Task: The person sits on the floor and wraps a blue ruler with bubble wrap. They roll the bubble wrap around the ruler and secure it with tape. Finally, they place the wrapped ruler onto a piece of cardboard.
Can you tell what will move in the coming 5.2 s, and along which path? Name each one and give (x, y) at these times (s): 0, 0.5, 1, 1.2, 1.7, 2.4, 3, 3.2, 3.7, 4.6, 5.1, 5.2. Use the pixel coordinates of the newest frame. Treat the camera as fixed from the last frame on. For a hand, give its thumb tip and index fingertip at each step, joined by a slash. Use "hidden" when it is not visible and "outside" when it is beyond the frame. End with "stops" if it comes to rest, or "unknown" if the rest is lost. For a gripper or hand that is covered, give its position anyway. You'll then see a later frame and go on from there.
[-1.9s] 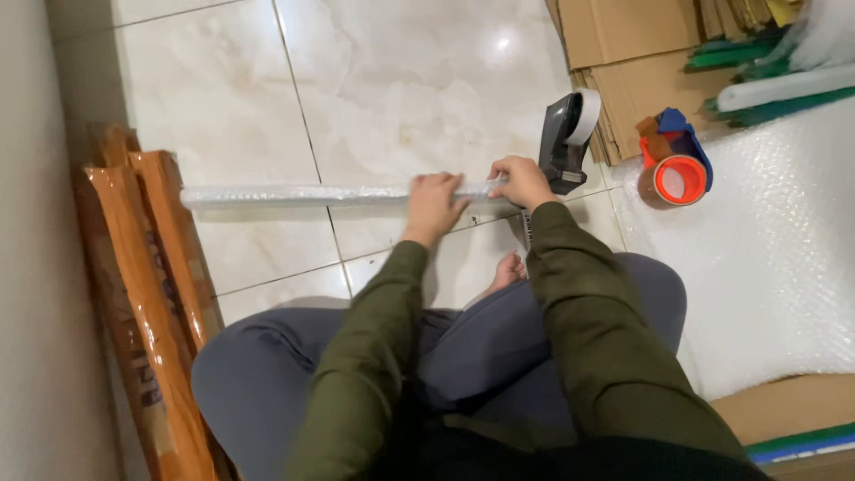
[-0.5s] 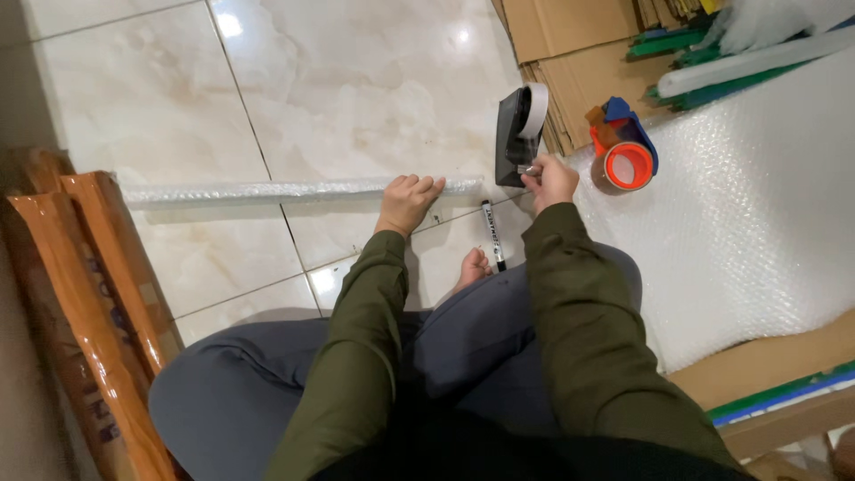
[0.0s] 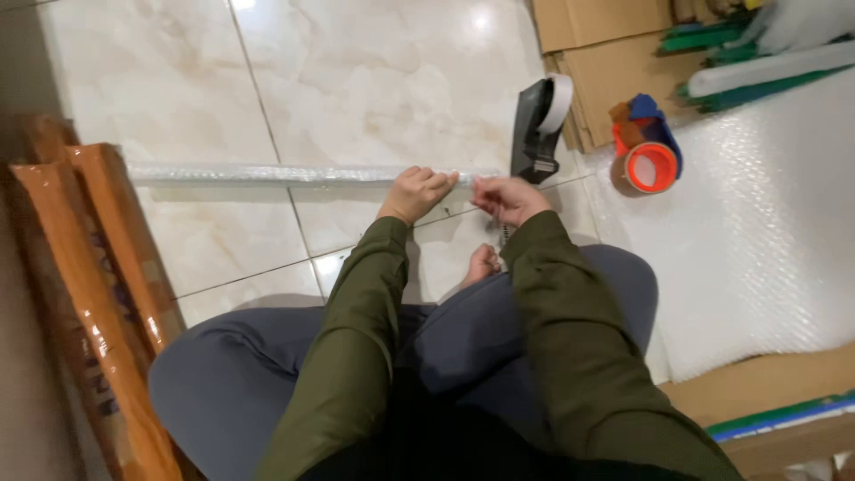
bubble-wrapped ruler: (310, 175) (308, 176) (309, 174) (309, 175) (334, 181) (382, 144) (382, 147) (385, 148) (389, 149) (383, 152) stops
left hand: (450, 176)/(451, 178) (451, 179)/(442, 187) (451, 175)/(445, 179) (451, 173)/(454, 169) (289, 203)/(289, 168) (251, 208)/(259, 210) (270, 204)/(265, 201) (272, 205)/(263, 200) (259, 211)/(240, 211) (262, 209)/(257, 208) (273, 224)/(256, 205) (271, 226)/(255, 205)
right hand: (472, 183)/(474, 186) (454, 170)/(471, 186) (458, 187)/(477, 192) (458, 185)/(469, 186) (447, 174)/(421, 157) (560, 163)/(556, 151) (545, 177)/(552, 176) (502, 195)/(503, 189) (264, 198)/(269, 197) (261, 214)/(290, 216) (288, 219)/(295, 215) (318, 221)/(316, 214)

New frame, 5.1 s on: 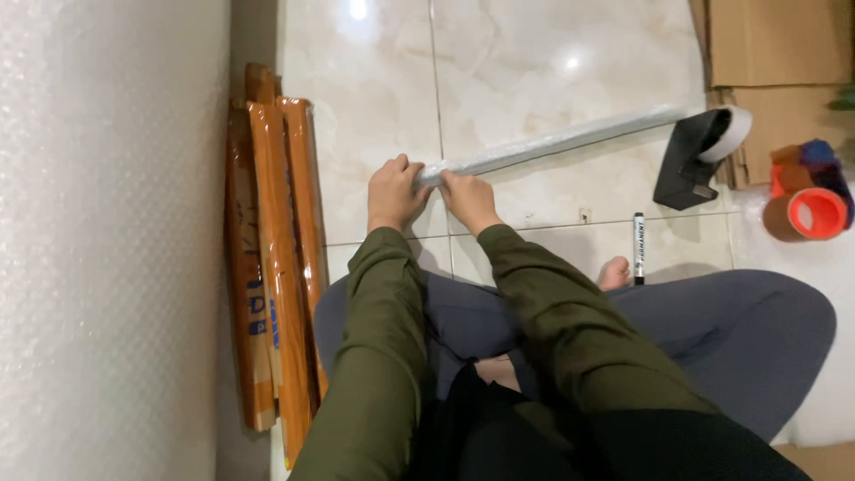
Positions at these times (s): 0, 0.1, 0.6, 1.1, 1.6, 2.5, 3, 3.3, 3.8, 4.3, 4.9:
bubble-wrapped ruler: (537, 148) (534, 147) (515, 153) (517, 158) (508, 164) (509, 163) (477, 186) stops
cardboard sheet with brown tape strip: (778, 37) (778, 37) (778, 37) (778, 37) outside outside (686, 18) (621, 70) (558, 57) (475, 138) (484, 129)
black desktop tape dispenser: (699, 158) (699, 158) (699, 158) (699, 158) (699, 158) (699, 158) (699, 158) (699, 158) (699, 158) (674, 172) (687, 168)
left hand: (430, 189)/(422, 169) (430, 189)/(423, 167) (455, 191)/(448, 153) (458, 185)/(455, 158) (452, 185)/(452, 160) (455, 184)/(454, 158) (514, 175)/(509, 116) (465, 162)/(453, 169) (427, 177)/(445, 178) (421, 187)/(417, 191) (431, 180)/(440, 184)
right hand: (442, 187)/(447, 186) (467, 195)/(466, 188) (711, 158)/(755, 148) (761, 85)/(758, 98) (721, 90)/(716, 77) (783, 60)/(782, 74) (788, 208)/(787, 187) (762, 225)/(754, 198) (744, 149)/(761, 126) (665, 197)/(713, 165) (666, 199)/(738, 172)

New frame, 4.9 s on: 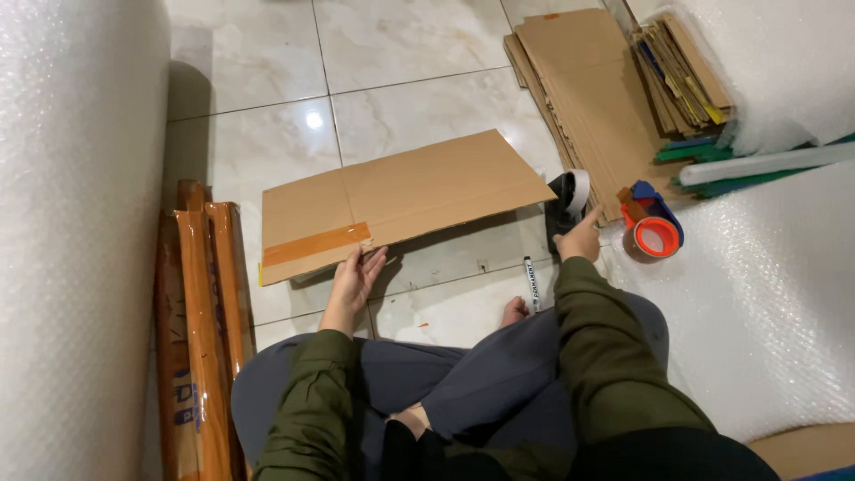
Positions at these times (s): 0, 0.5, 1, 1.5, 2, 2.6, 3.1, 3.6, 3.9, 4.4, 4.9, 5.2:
bubble-wrapped ruler: (407, 251) (407, 251) (412, 241) (428, 282) (429, 276) (418, 245) (417, 248) (415, 247) (419, 245) (420, 244) (415, 233) (419, 236)
left hand: (359, 247)/(369, 250) (356, 242)/(369, 243) (351, 243)/(367, 244) (361, 257)/(377, 264) (391, 331)/(377, 275) (390, 279)/(380, 243) (394, 273)/(391, 251) (400, 278)/(402, 263) (401, 270)/(401, 258) (395, 270)/(401, 258) (391, 260)/(393, 260) (389, 270)/(376, 236)
right hand: (558, 238)/(604, 209) (566, 229)/(592, 215) (475, 216)/(474, 217) (463, 284)/(450, 268) (485, 274)/(465, 259) (460, 238)/(446, 229) (458, 243)/(445, 234) (457, 248)/(441, 233) (457, 249)/(443, 231) (447, 259)/(440, 228) (455, 247)/(441, 220) (457, 243)/(445, 225)

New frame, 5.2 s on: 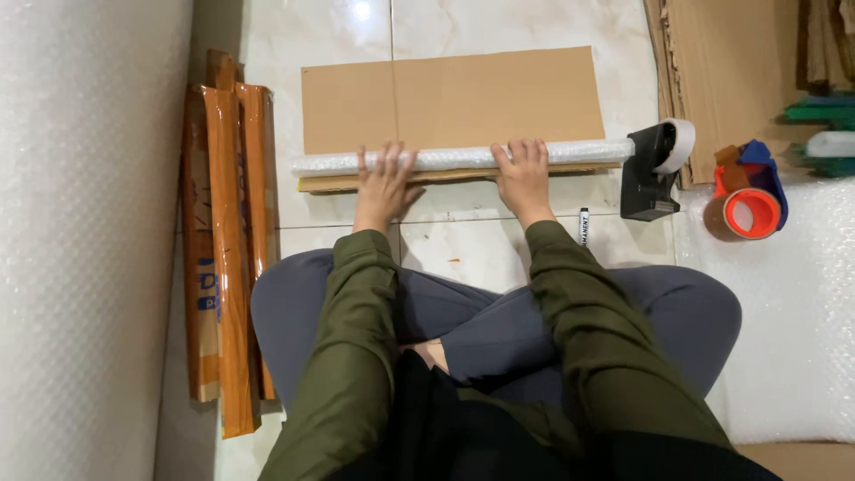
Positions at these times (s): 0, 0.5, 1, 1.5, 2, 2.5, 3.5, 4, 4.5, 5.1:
bubble-wrapped ruler: (462, 158) (456, 165) (453, 174) (455, 183) (455, 184) (452, 172) (455, 172) (457, 168) (456, 157) (458, 150)
cardboard sheet with brown tape strip: (454, 118) (445, 124) (445, 130) (445, 137) (449, 133) (450, 122) stops
left hand: (424, 190)/(416, 149) (409, 184)/(396, 162) (416, 193)/(397, 170) (416, 198)/(398, 180) (420, 199)/(401, 181) (405, 190)/(389, 157) (405, 186)/(391, 168) (406, 174)/(401, 160) (408, 164)/(404, 128) (408, 151)/(405, 111)
right hand: (504, 173)/(495, 150) (489, 179)/(504, 147) (487, 181)/(500, 162) (502, 179)/(501, 176) (492, 196)/(502, 177) (493, 177)/(504, 165) (477, 181)/(485, 166) (482, 173)/(491, 164) (478, 161)/(473, 133) (477, 154)/(469, 122)

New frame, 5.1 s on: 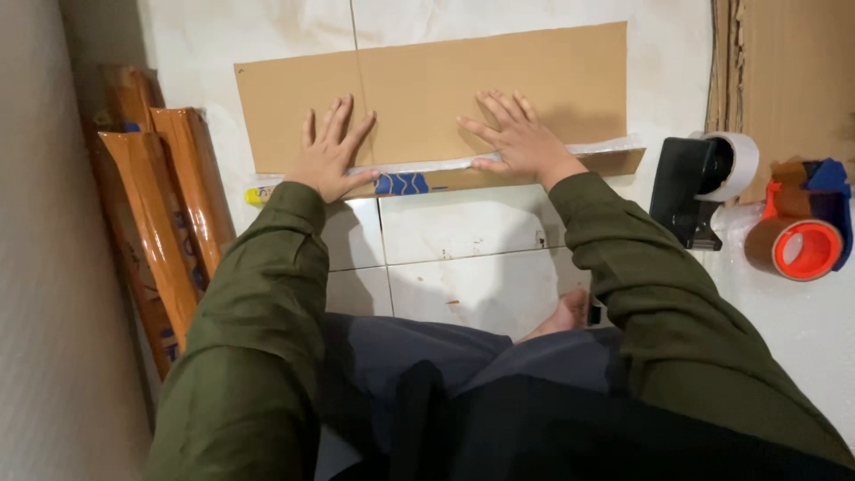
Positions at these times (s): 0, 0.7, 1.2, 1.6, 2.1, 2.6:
bubble-wrapped ruler: (448, 164) (444, 197) (442, 193) (437, 201) (434, 203) (439, 195)
cardboard sheet with brown tape strip: (436, 114) (435, 129) (433, 131) (425, 142) (426, 144) (429, 133)
left hand: (384, 174)/(375, 115) (393, 229)/(390, 191) (422, 215)/(412, 187) (416, 222)/(404, 190) (394, 229)/(366, 198) (394, 217)/(373, 198)
right hand: (471, 168)/(459, 122) (469, 215)/(475, 179) (467, 206)/(473, 173) (486, 213)/(500, 184) (523, 209)/(549, 180) (527, 192)/(540, 170)

